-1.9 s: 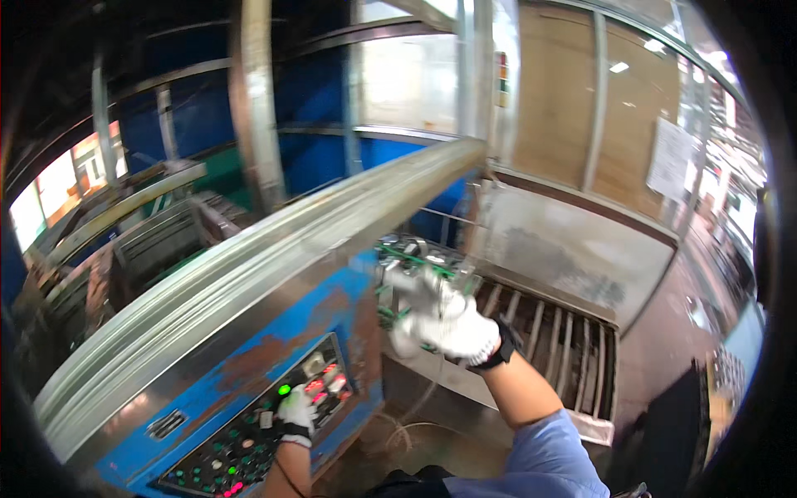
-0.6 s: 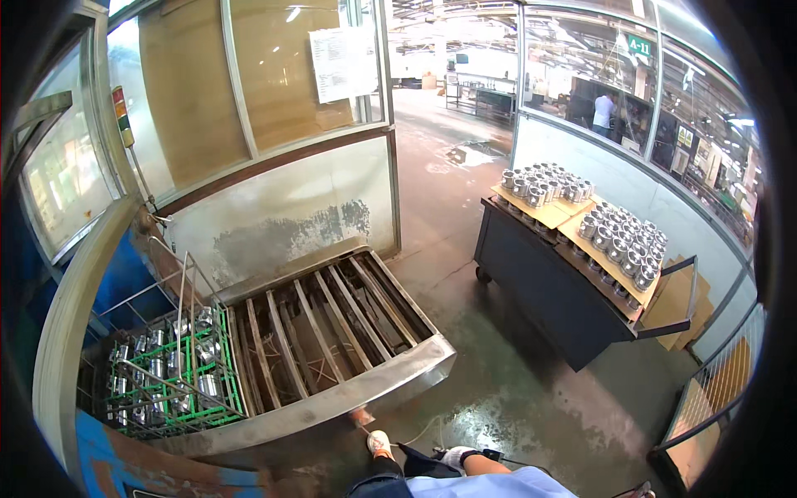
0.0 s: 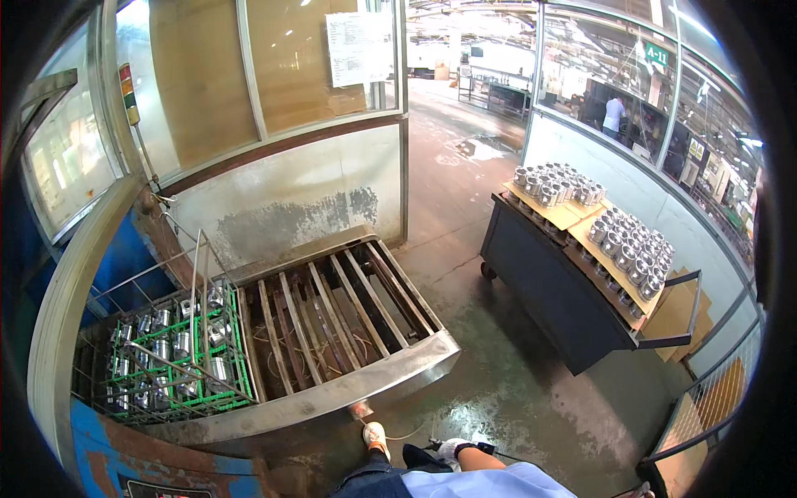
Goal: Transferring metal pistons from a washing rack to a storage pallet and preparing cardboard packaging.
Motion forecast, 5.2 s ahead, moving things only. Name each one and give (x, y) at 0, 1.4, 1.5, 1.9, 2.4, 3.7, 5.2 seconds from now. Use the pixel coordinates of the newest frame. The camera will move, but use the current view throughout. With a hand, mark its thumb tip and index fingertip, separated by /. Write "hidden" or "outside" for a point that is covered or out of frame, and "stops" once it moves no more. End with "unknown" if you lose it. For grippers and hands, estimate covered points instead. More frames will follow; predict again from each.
air blow gun: hidden hidden hidden hidden hidden (275, 399) (225, 375)
right hand: (432, 458)/(439, 459) (422, 457)/(428, 459) (423, 463)/(426, 463) (437, 466)/(445, 465) (426, 470)/(434, 470) (275, 413)/(278, 406) (224, 387)/(229, 378)

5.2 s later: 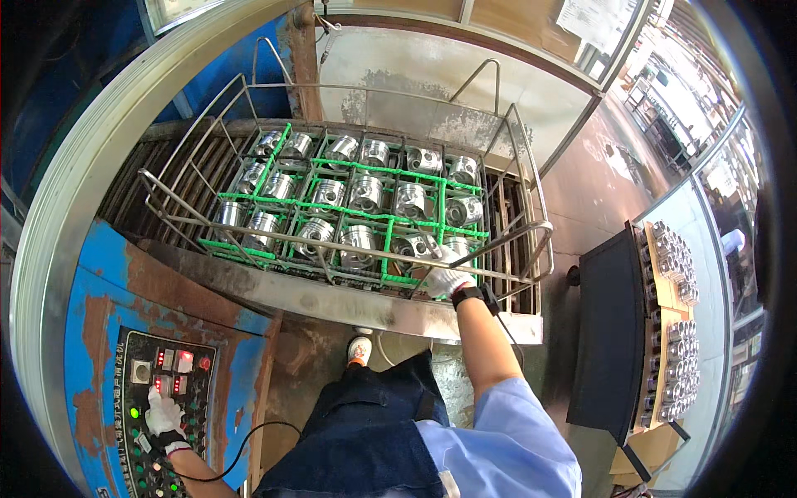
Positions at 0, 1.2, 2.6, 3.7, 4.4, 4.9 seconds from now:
air blow gun: (433, 253) (436, 230) (324, 305) (241, 267) (430, 372) (385, 249)
left hand: (145, 389)/(161, 397) (124, 383)/(138, 388) (108, 363)/(122, 366) (117, 334)/(128, 342) (111, 162)/(127, 132) (93, 271)/(96, 243)
right hand: (428, 265)/(433, 257) (425, 253)/(427, 244) (316, 319)/(331, 315) (232, 276)/(248, 278) (405, 374)/(421, 373) (356, 259)/(370, 262)

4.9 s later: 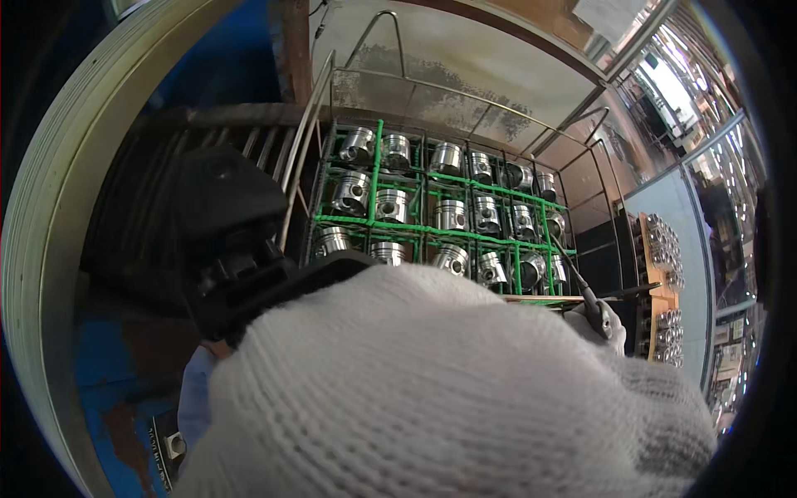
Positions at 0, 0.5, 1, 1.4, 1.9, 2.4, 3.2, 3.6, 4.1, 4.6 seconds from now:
air blow gun: (594, 311) (519, 237) (419, 233) (373, 220) (433, 203) (538, 212) (475, 205) (409, 196) (364, 190) (482, 187)
left hand: (448, 475)/(501, 454) (411, 470)/(450, 459) (372, 466)/(376, 458) (372, 489)/(366, 490) (461, 480)/(459, 490) (526, 429)/(580, 405) (265, 228)/(244, 230) (269, 226)/(250, 233) (268, 225)/(254, 240) (267, 225)/(248, 231)
right hand: (570, 317)/(576, 316) (517, 250)/(527, 257) (433, 245)/(441, 243) (390, 230)/(396, 228) (440, 208)/(447, 210) (540, 215)/(544, 219) (476, 207)/(485, 216) (420, 199)/(428, 201) (374, 189)/(380, 192) (481, 198)/(482, 192)

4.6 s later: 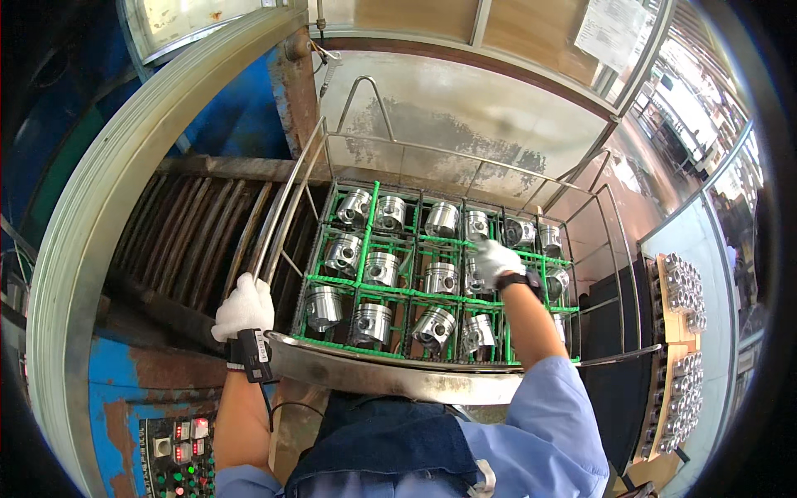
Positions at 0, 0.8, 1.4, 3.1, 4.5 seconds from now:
air blow gun: (481, 245) (382, 270) (463, 272) (552, 391) hidden
left hand: (261, 283)/(247, 286) (263, 281)/(249, 279) (260, 279)/(247, 275) (211, 265)/(201, 251) outside
right hand: (479, 257)/(482, 250) (389, 308)/(376, 286) (454, 299)/(456, 288) (543, 393)/(541, 400) unknown

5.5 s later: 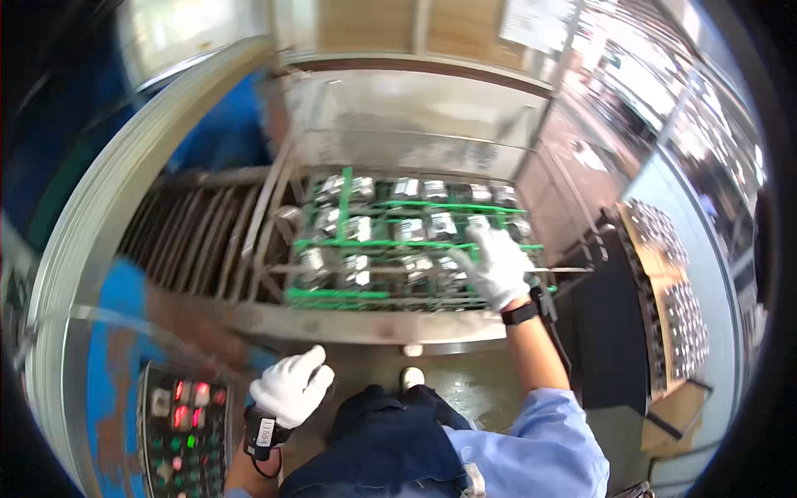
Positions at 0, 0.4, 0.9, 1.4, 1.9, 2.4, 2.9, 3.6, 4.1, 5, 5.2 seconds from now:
silver metal piston: (416, 266) (416, 266) (405, 276) (409, 278) (423, 251) (422, 249) (422, 249) (416, 242) (520, 264) (647, 292) (643, 288)
silver metal piston: (453, 271) (453, 271) (453, 271) (444, 286) (459, 243) (460, 243) (460, 243) (476, 229) (609, 373) (657, 369) (681, 324)
silver metal piston: (359, 229) (359, 229) (359, 229) (359, 229) (359, 229) (354, 236) (353, 224) (385, 219) (503, 237) (641, 264) (637, 261)
silver metal piston: (474, 232) (474, 232) (474, 232) (474, 232) (474, 232) (473, 231) (488, 228) (510, 205) (636, 369) (674, 369) (696, 322)
left hand: (313, 379)/(304, 377) (393, 256)/(395, 250) (404, 272)/(413, 268) (403, 268)/(394, 269) (399, 257)/(410, 247) (357, 235)/(346, 236) (335, 206)/(337, 214) (416, 247)/(418, 240) (551, 291)/(553, 286) (635, 284)/(638, 281) (634, 285)/(635, 277)
right hand: (439, 255)/(459, 242) (462, 270)/(470, 265) (461, 268)/(466, 270) (445, 288)/(437, 274) (469, 252)/(468, 253) (470, 245)/(468, 234) (478, 208)/(480, 219) (489, 225)/(491, 224) (620, 380)/(621, 368) (665, 376)/(668, 367) (689, 326)/(690, 321)

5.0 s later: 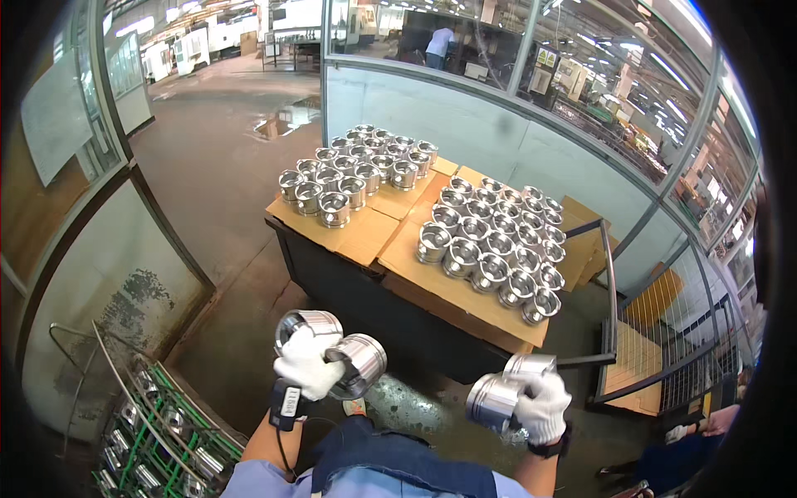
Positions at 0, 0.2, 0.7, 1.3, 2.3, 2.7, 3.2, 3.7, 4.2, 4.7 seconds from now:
silver metal piston: (356, 365) (359, 332) (380, 266) (398, 240) (396, 234) stops
silver metal piston: (496, 402) (485, 305) (387, 208) (376, 206) (380, 213) (384, 214) (386, 203) (387, 201) stops
silver metal piston: (308, 334) (317, 301) (338, 247) (363, 227) (368, 218) stops
silver metal piston: (529, 371) (516, 264) (406, 178) (394, 180) stops
left hand: (333, 358)/(337, 342) (347, 331)/(342, 311) (373, 272)/(365, 260) (393, 243)/(385, 234) (325, 220)/(311, 226) (336, 210)/(331, 220) (312, 205)/(303, 212) (298, 209)/(285, 221) (305, 199)/(285, 211) (342, 239)/(318, 226)
right hand: (521, 390)/(514, 378) (507, 284)/(501, 276) (391, 197)/(396, 197) (383, 197)/(384, 191) (383, 208)/(392, 188) (388, 209)/(394, 191) (348, 213)/(345, 195) (350, 211)/(350, 185) (403, 223)/(419, 203) (396, 247)/(400, 220)

